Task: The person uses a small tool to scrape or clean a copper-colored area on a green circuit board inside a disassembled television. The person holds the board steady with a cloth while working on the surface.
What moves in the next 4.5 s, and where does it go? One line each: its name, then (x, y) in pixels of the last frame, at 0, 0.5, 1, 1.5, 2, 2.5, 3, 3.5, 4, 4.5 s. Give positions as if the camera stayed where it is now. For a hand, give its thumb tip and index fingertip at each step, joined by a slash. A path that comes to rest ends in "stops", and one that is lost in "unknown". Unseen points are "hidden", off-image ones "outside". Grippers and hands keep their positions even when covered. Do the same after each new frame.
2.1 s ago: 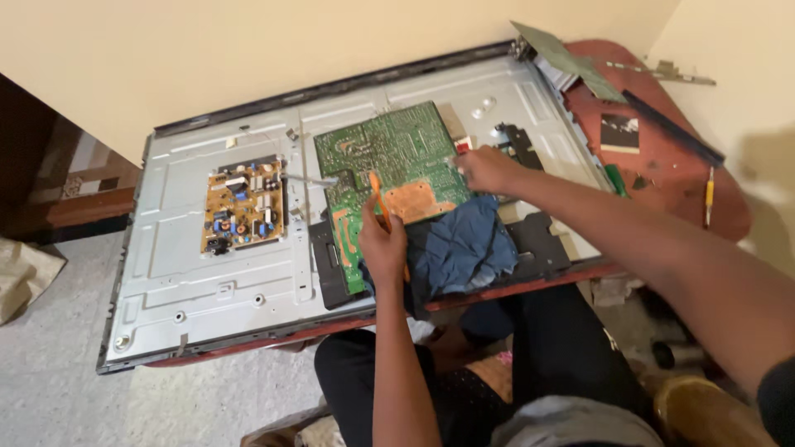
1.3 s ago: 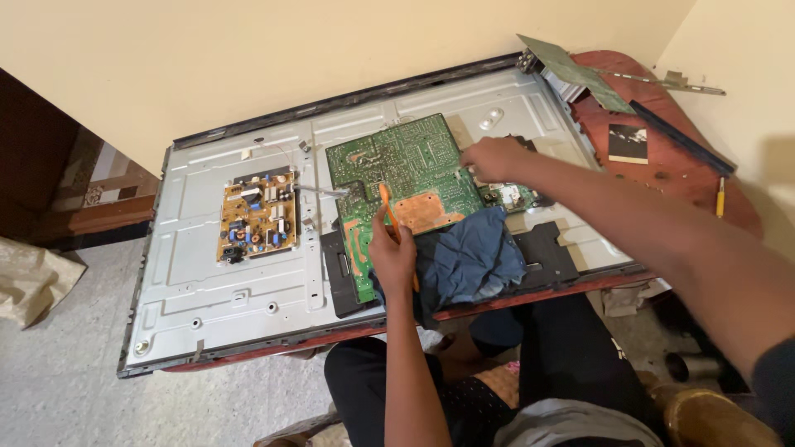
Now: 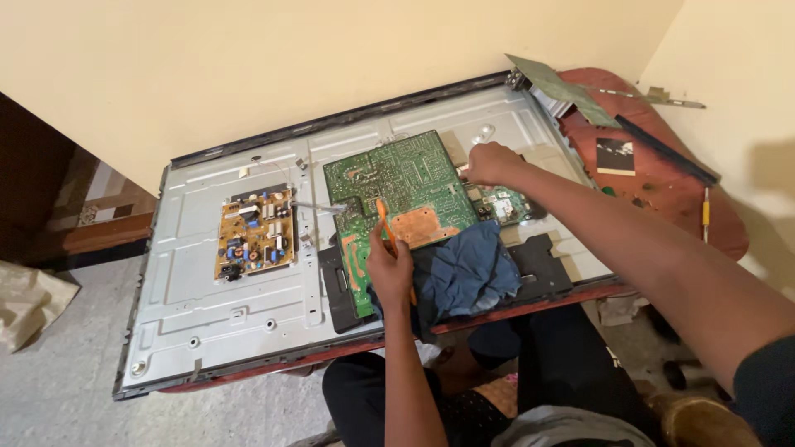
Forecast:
small thin scraping tool: (466, 174) (457, 173) (447, 172) (459, 175) (459, 177) (458, 178) (458, 179) (459, 180) (466, 173) (470, 188)
right hand: (467, 178)/(476, 179) (473, 184)/(470, 176) (467, 169)/(464, 169) (474, 173)/(467, 172) (473, 174)/(470, 172) (467, 172)/(465, 169) (472, 176)/(466, 174) (473, 178)/(466, 177) (474, 180)/(468, 174) (483, 194)/(473, 189)

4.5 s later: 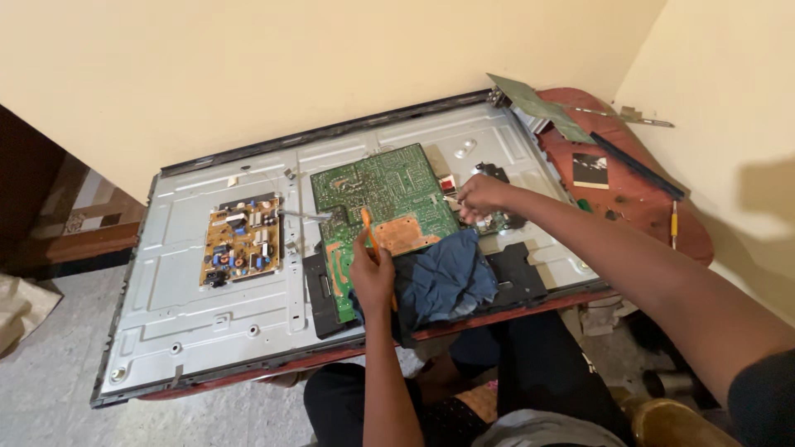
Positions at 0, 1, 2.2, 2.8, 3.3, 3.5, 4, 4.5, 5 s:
small thin scraping tool: (455, 199) (454, 201) (455, 197) (472, 252) (478, 271) (479, 274) (509, 238) (434, 225) (429, 240)
right hand: (467, 205)/(458, 200) (465, 202)/(458, 203) (456, 196)/(468, 205) (473, 262)/(472, 248) (484, 283)/(481, 268) (485, 288)/(483, 272) (502, 237)/(503, 225) (421, 231)/(429, 229) (420, 246)/(426, 242)

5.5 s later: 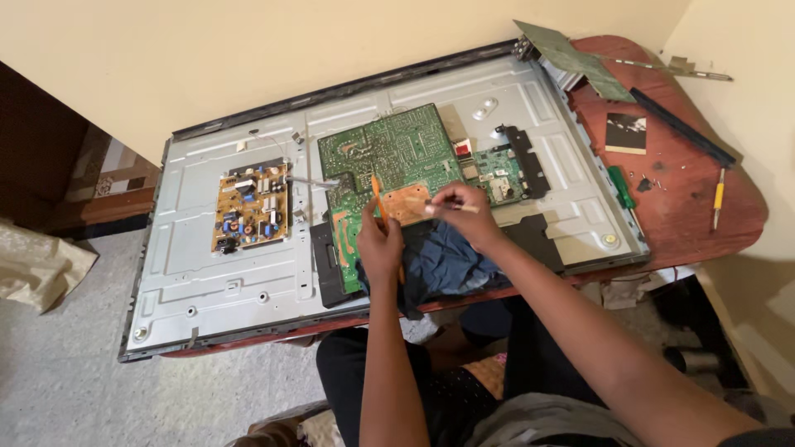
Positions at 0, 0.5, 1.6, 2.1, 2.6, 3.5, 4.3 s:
orange toothbrush: (388, 227) (373, 229) (367, 227) (372, 227) stops
small thin scraping tool: (450, 206) (448, 187) (448, 231) (440, 231) stops
left hand: (391, 217)/(374, 199) (367, 218)/(351, 204) (361, 219)/(343, 208) (366, 216)/(346, 204) (368, 217)/(351, 204) (371, 216)/(355, 203) (373, 218)/(358, 204)
right hand: (431, 211)/(437, 205) (453, 186)/(454, 184) (445, 239)/(456, 240) (438, 244)/(451, 250) (438, 240)/(442, 230) (440, 241)/(442, 231) (441, 237)/(449, 239)

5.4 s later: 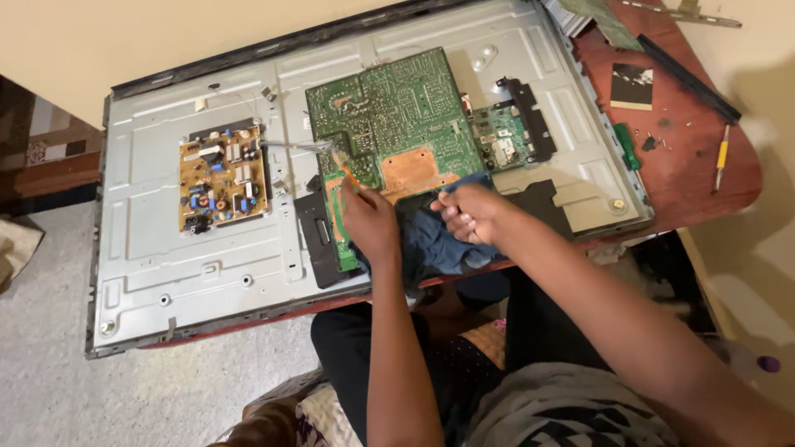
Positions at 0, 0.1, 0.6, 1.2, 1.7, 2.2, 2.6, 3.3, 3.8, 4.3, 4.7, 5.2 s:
orange toothbrush: (365, 199) (366, 198) (361, 199) (339, 219) (346, 216) (362, 203) (345, 200) (355, 195) stops
small thin scraping tool: (452, 209) (440, 197) (485, 151) (477, 123) (463, 159) (460, 133) (429, 153) (436, 180) (437, 181) (430, 174) stops
left hand: (360, 189)/(344, 176) (361, 190)/(345, 177) (357, 189)/(339, 180) (339, 202)/(325, 201) (349, 205)/(338, 205) (366, 200)/(353, 203) (352, 188)/(337, 184) (361, 200)/(350, 177) (366, 194)/(351, 178) (368, 193)/(354, 174) (362, 190)/(351, 175) (363, 189)/(350, 175)
right hand: (438, 196)/(433, 207) (444, 196)/(436, 204) (464, 169)/(488, 154) (464, 159)/(479, 134) (453, 183)/(466, 169) (444, 135)/(438, 126) (438, 158)/(434, 152) (428, 182)/(425, 178) (427, 184)/(425, 181) (424, 178)/(424, 173) stops

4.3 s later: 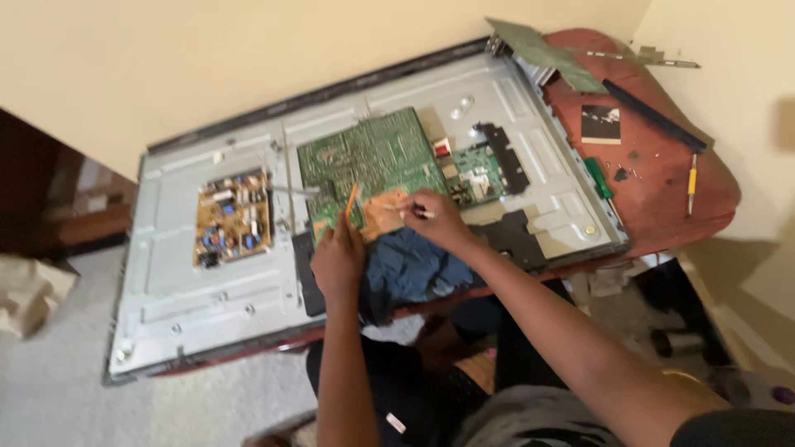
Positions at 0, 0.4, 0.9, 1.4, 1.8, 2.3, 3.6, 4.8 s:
left hand: (353, 229)/(340, 212) (347, 226)/(337, 213) (347, 226)/(337, 213) (348, 227)/(337, 214) (349, 225)/(338, 216) (352, 224)/(341, 216) (350, 227)/(345, 239) (351, 225)/(346, 236)

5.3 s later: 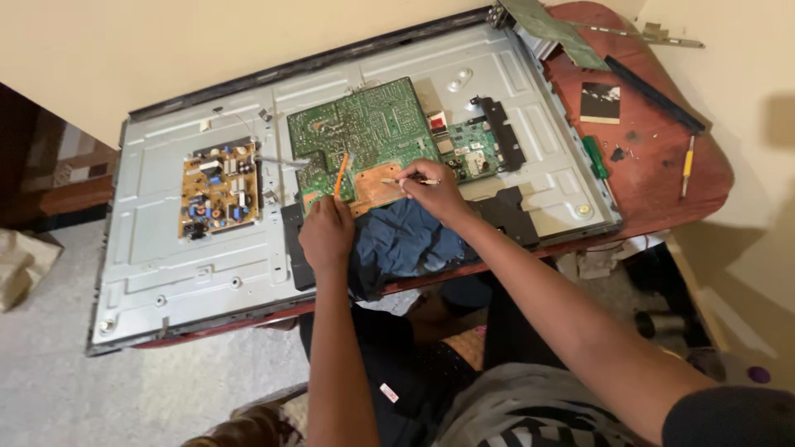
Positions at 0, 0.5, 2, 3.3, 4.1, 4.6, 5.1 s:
orange toothbrush: (333, 204) (331, 203) (332, 201) (333, 203) (327, 209) (329, 218) (347, 227)
small thin scraping tool: (410, 181) (421, 175) (423, 171) (416, 169) stops
left hand: (336, 198)/(332, 209) (335, 198)/(331, 210) (334, 198)/(330, 210) (337, 200)/(332, 211) (333, 212)/(330, 185) (342, 210)/(339, 197) (363, 216)/(358, 214)
right hand: (402, 181)/(399, 179) (407, 176)/(405, 172) (412, 171)/(407, 160) (410, 169)/(405, 167) stops

